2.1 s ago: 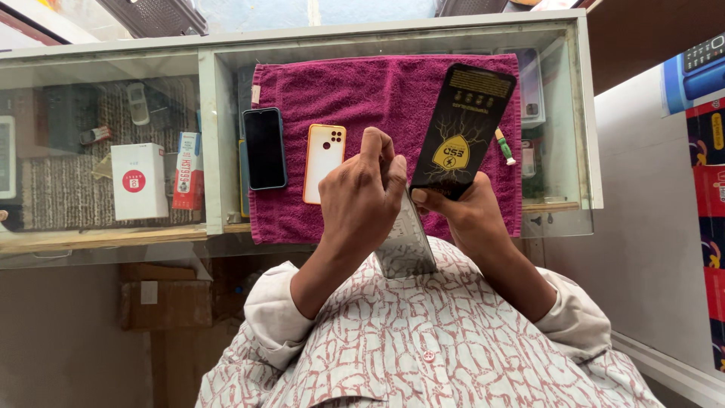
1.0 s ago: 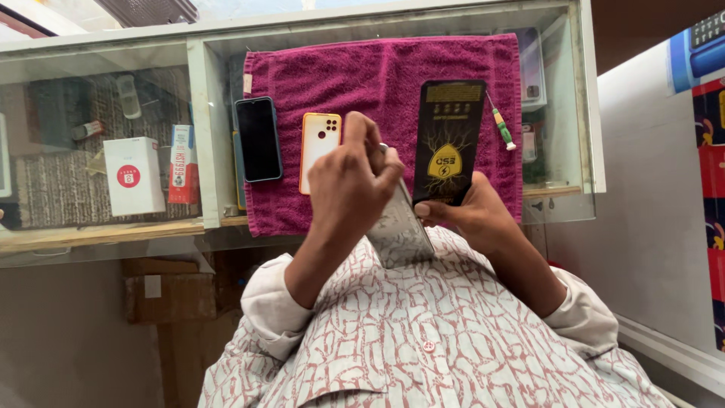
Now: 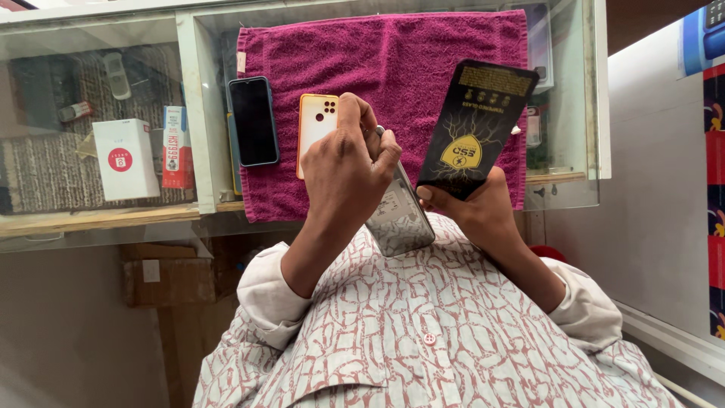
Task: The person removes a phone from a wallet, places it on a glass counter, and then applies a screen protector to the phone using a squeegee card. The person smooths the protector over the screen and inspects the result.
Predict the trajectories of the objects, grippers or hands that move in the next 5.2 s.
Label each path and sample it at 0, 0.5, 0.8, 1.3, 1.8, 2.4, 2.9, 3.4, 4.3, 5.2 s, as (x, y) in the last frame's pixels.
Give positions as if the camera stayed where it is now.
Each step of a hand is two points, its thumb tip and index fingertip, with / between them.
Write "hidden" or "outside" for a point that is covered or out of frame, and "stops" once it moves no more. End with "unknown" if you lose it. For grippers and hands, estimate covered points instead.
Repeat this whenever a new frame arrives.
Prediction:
silver smartphone with white sticker: (392, 198) (391, 197) (390, 197) (389, 198) (390, 197) (391, 201) (385, 197) (375, 195) (376, 214) (371, 217)
black and yellow screen protector card: (475, 130) (482, 160) (472, 174) (477, 140) (476, 141) (456, 139) (446, 137) (444, 147) (439, 134) (434, 120)
left hand: (387, 134)/(368, 127) (386, 133)/(367, 126) (387, 133)/(367, 126) (388, 135)/(375, 131) (389, 136)/(376, 141) (390, 139)/(376, 144) (378, 136)/(366, 139) (362, 134)/(352, 138) (367, 184)/(359, 188) (375, 195)/(366, 208)
right hand: (421, 191)/(425, 187) (423, 200)/(433, 188) (418, 199)/(432, 189) (419, 194)/(427, 192) (419, 194)/(423, 192) (419, 200)/(422, 193) (421, 202)/(423, 193) (425, 206)/(426, 203) (427, 189)/(428, 179) (419, 186)/(426, 175)

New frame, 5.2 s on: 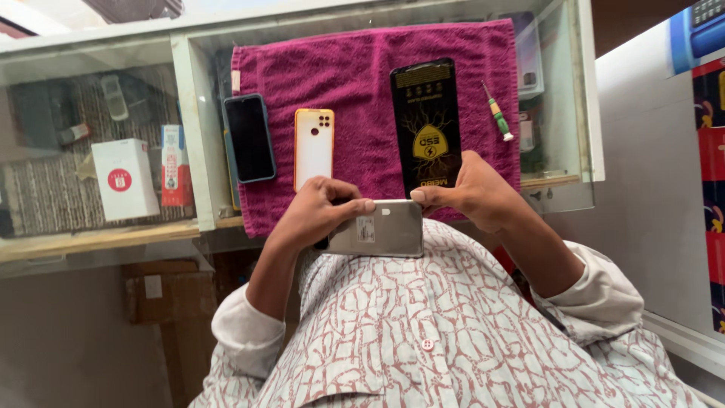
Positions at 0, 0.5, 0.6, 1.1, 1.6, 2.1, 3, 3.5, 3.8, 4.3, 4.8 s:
silver smartphone with white sticker: (369, 228) (374, 232) (375, 231) (390, 230) (391, 227) (384, 220) (386, 220) (389, 213) (389, 210) (423, 161) (417, 165)
black and yellow screen protector card: (427, 130) (429, 131) (432, 132) (450, 126) (480, 133) (441, 113) (469, 118) (452, 114) (446, 115) (500, 89) (488, 97)
left hand: (373, 206)/(364, 218) (376, 204)/(368, 216) (376, 204)/(367, 216) (387, 199)/(380, 210) (387, 198)/(381, 206) (424, 254)/(411, 177) (423, 244)/(415, 181) (424, 239)/(412, 170) (422, 239)/(407, 170) (278, 127)/(214, 100) (265, 121)/(213, 110)
right hand: (415, 195)/(421, 184) (420, 198)/(420, 193) (421, 196)/(422, 192) (433, 191)/(439, 183) (443, 195)/(444, 191) (425, 184)/(429, 173) (442, 185)/(443, 174) (428, 175)/(428, 168) (426, 174)/(428, 167) (455, 146)/(466, 144) (447, 149)/(457, 150)

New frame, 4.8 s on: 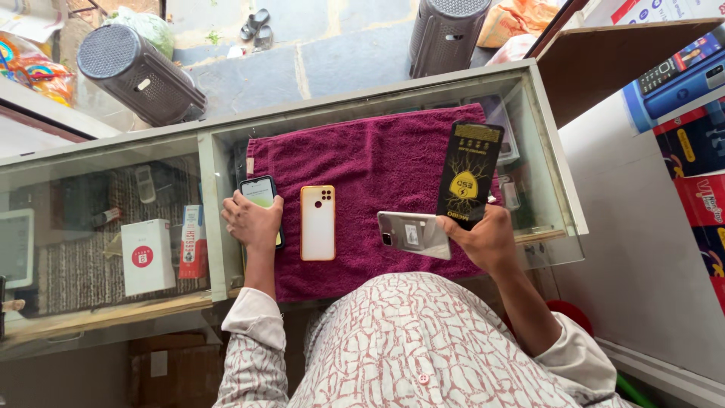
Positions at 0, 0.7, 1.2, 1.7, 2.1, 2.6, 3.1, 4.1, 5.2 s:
silver smartphone with white sticker: (413, 235) (400, 245) (404, 246) (408, 252) (410, 252) (411, 255) (410, 256) (401, 260) (409, 253)
black and yellow screen protector card: (469, 175) (446, 181) (460, 159) (454, 162) (470, 168) (467, 176) (477, 181) (469, 208) (477, 194)
left hand: (279, 200)/(235, 193) (313, 196)/(270, 174) (411, 266)/(410, 208) (415, 271)/(406, 219) (414, 275)/(406, 219) (415, 280)/(411, 223) (415, 279)/(411, 226) (404, 284)/(410, 228) (413, 277)/(409, 222)
right hand: (439, 219)/(448, 219) (423, 229)/(436, 237) (437, 211)/(443, 219) (431, 215)/(439, 204) (437, 218)/(439, 212) (440, 222)/(447, 210) (441, 221)/(449, 210) (444, 247)/(446, 233) (448, 237)/(451, 227)

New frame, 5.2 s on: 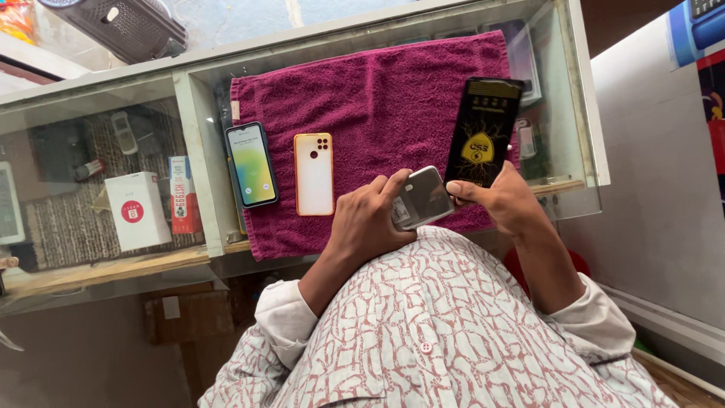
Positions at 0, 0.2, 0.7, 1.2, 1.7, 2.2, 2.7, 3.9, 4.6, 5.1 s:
silver smartphone with white sticker: (407, 205) (407, 206) (400, 199) (407, 188) (398, 197) (392, 197) stops
black and yellow screen protector card: (483, 137) (478, 135) (490, 143) (473, 71) (477, 78) (458, 109) (451, 88) (444, 112) (448, 113) (443, 140)
left hand: (411, 230)/(407, 171) (411, 231)/(408, 171) (406, 222)/(394, 166) (442, 200)/(386, 126) (430, 185)/(385, 141) (404, 172)/(378, 142) (382, 138)/(376, 137) (395, 138)/(377, 141) (397, 133)/(381, 144) (396, 147)/(375, 146)
right hand: (449, 187)/(453, 175) (448, 188)/(452, 177) (447, 190)/(452, 186) (439, 136)/(448, 126) (423, 141)/(428, 130) (411, 161)/(413, 156) (401, 141)/(404, 140) (403, 169)/(403, 160) (402, 163)/(400, 161) (408, 189)/(414, 186)

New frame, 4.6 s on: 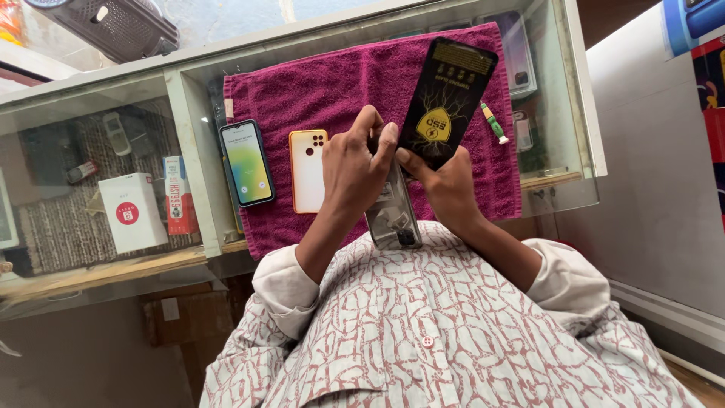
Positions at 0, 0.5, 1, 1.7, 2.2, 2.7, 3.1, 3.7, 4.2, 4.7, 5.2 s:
silver smartphone with white sticker: (389, 195) (386, 193) (378, 198) (374, 197) (366, 198) (360, 197) (355, 196) (361, 191) (372, 177) (395, 184) (365, 159)
black and yellow screen protector card: (445, 104) (440, 132) (429, 156) (431, 163) (432, 163) (432, 158) (431, 158) (446, 154) (464, 140) (481, 127) (461, 106)
left hand: (394, 125)/(378, 137) (394, 140)/(372, 139) (378, 143)/(360, 144) (366, 142)/(349, 148) (353, 142)/(333, 153) (325, 149)/(327, 156) (301, 166)/(320, 150) (311, 182)/(320, 151) (324, 165)/(344, 123) (349, 178)/(381, 133) (311, 152)/(359, 102)
right hand: (399, 156)/(397, 154) (406, 182)/(412, 179) (407, 206)/(407, 199) (413, 219)/(421, 216) (412, 216)/(419, 216) (409, 208)/(414, 208) (408, 209)/(413, 206) (418, 200)/(423, 197) (433, 191)/(434, 187) (457, 182)/(455, 178) (429, 160)/(428, 153)

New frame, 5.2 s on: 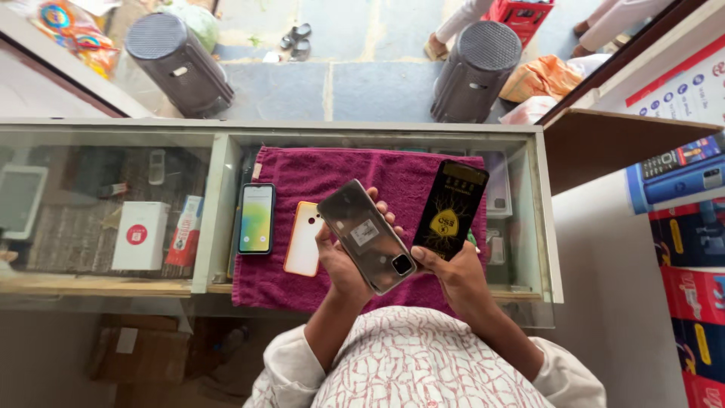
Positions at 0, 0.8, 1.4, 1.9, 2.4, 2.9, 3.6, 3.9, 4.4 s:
silver smartphone with white sticker: (366, 235) (369, 193) (370, 191) (374, 188) (377, 189) (379, 193) (368, 201) (360, 203) (354, 201)
black and yellow screen protector card: (451, 212) (489, 195) (507, 209) (507, 212) (513, 215) (514, 220) (512, 218) (506, 215) (493, 214)
left hand: (323, 218)/(372, 190) (326, 173)/(378, 145) (319, 183)/(366, 144) (318, 185)/(368, 142) (323, 187)/(371, 142) (322, 192)/(374, 147) (310, 201)/(365, 154) (301, 207)/(355, 155) (299, 210)/(348, 153)
right hand: (417, 248)/(418, 243) (437, 225)/(439, 224) (446, 220)/(444, 223) (449, 222)/(450, 221) (456, 225)/(455, 225) (461, 228)/(461, 228) (460, 228)/(455, 229) (452, 226)/(451, 230) (437, 229)/(434, 229)

